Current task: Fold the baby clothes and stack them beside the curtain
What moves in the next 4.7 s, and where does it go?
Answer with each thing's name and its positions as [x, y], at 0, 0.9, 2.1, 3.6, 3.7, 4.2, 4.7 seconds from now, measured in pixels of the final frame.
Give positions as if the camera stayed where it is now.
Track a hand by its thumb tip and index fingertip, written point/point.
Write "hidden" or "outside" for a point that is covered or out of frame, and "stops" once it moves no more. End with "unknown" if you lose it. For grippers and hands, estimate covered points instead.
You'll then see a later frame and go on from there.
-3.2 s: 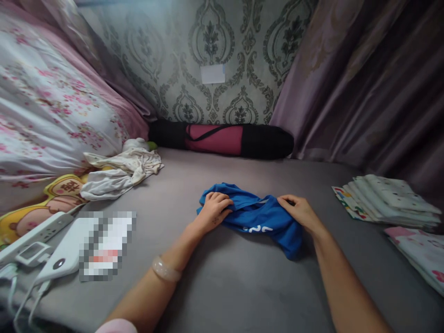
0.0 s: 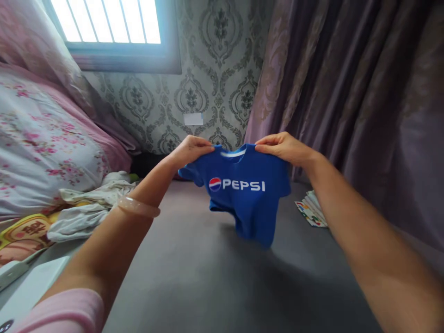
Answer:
blue Pepsi t-shirt: [239, 192] [235, 174] [233, 190] [229, 270] [229, 268] [229, 253] [228, 255]
left hand: [218, 145]/[214, 146] [208, 126]/[207, 126] [188, 139]/[192, 136] [212, 201]/[211, 205] [215, 202]/[211, 206] [212, 197]/[209, 199] [230, 199]/[231, 199]
right hand: [254, 148]/[254, 151] [264, 131]/[263, 134] [281, 139]/[276, 137] [249, 204]/[248, 206] [250, 204]/[248, 205] [245, 199]/[245, 200] [252, 189]/[252, 203]

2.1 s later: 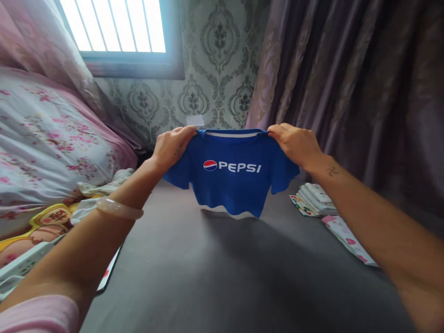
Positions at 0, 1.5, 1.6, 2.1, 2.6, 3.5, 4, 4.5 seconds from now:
blue Pepsi t-shirt: [231, 178] [229, 253] [228, 252] [228, 240] [228, 242] [232, 241] stops
left hand: [195, 136]/[197, 133] [213, 194]/[212, 198] [216, 195]/[212, 199] [212, 191]/[210, 194] [229, 193]/[230, 193] [244, 202]/[242, 197] stops
right hand: [269, 135]/[266, 134] [247, 197]/[246, 199] [247, 197]/[246, 198] [243, 193]/[243, 195] [249, 184]/[249, 196] [260, 201]/[264, 200] [267, 199]/[265, 197] [263, 203]/[262, 206]

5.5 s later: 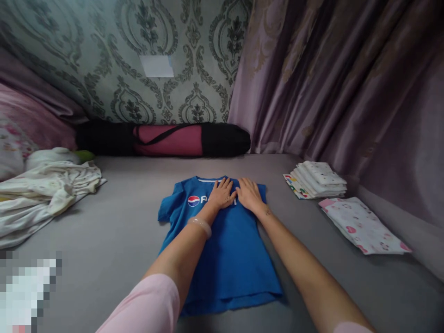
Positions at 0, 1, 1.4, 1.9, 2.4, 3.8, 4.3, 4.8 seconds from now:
blue Pepsi t-shirt: [223, 236] [213, 236] [212, 237] [212, 235] [210, 236] [212, 233] [212, 236] [212, 238]
left hand: [236, 191]/[234, 182] [166, 203]/[170, 201] [169, 201]/[171, 195] [157, 199]/[159, 193] [147, 191]/[155, 184] [136, 293]/[139, 271] [148, 302]/[148, 275] [146, 305]/[154, 276]
right hand: [242, 187]/[242, 181] [191, 185]/[190, 179] [188, 187]/[190, 180] [187, 188]/[189, 181] [183, 190]/[186, 180] [263, 227]/[261, 232] [277, 289]/[263, 256] [280, 281]/[267, 257]

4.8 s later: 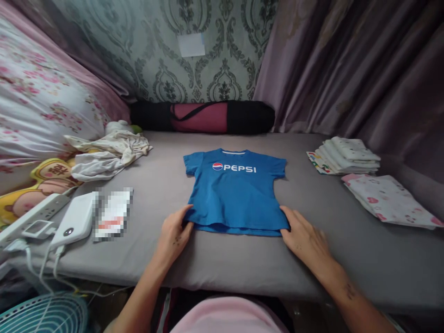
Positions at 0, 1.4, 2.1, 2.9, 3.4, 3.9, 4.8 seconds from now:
left hand: [188, 221]/[192, 207] [225, 170]/[224, 163] [215, 205]/[219, 185] [221, 201]/[226, 191] [201, 226]/[214, 221] unknown
right hand: [290, 225]/[281, 210] [251, 163]/[249, 158] [257, 209]/[248, 193] [242, 169]/[240, 163] [222, 196]/[218, 182] [225, 253]/[210, 248] [254, 158]/[260, 154]

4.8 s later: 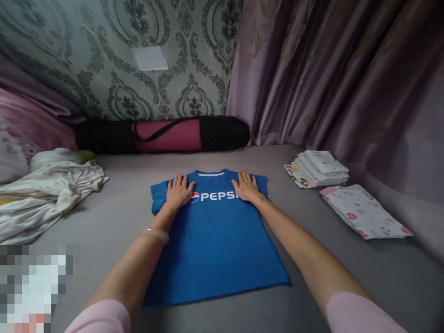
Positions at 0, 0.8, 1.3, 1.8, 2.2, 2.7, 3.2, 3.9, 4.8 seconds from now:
left hand: [193, 182]/[186, 175] [211, 175]/[209, 173] [273, 186]/[262, 180] unknown
right hand: [234, 179]/[240, 173] [285, 209]/[280, 212] [279, 253]/[277, 257] [279, 266]/[277, 269] [268, 269]/[263, 264] [247, 282]/[235, 277] [246, 283]/[241, 291] [225, 181]/[230, 173] [226, 235]/[224, 213]

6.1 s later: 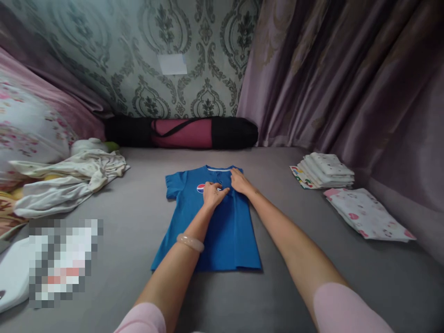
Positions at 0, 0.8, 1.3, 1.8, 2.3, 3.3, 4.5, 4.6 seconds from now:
left hand: [228, 189]/[222, 188] [215, 182]/[214, 189] [214, 185]/[214, 189] [214, 187]/[214, 189] [214, 189]/[214, 191] [161, 238]/[161, 237] [182, 251]/[194, 242] [185, 253]/[197, 243]
right hand: [232, 177]/[231, 171] [218, 179]/[220, 171] [226, 174]/[229, 167] [232, 184]/[235, 176] [225, 223]/[231, 206] [198, 198]/[196, 207] unknown

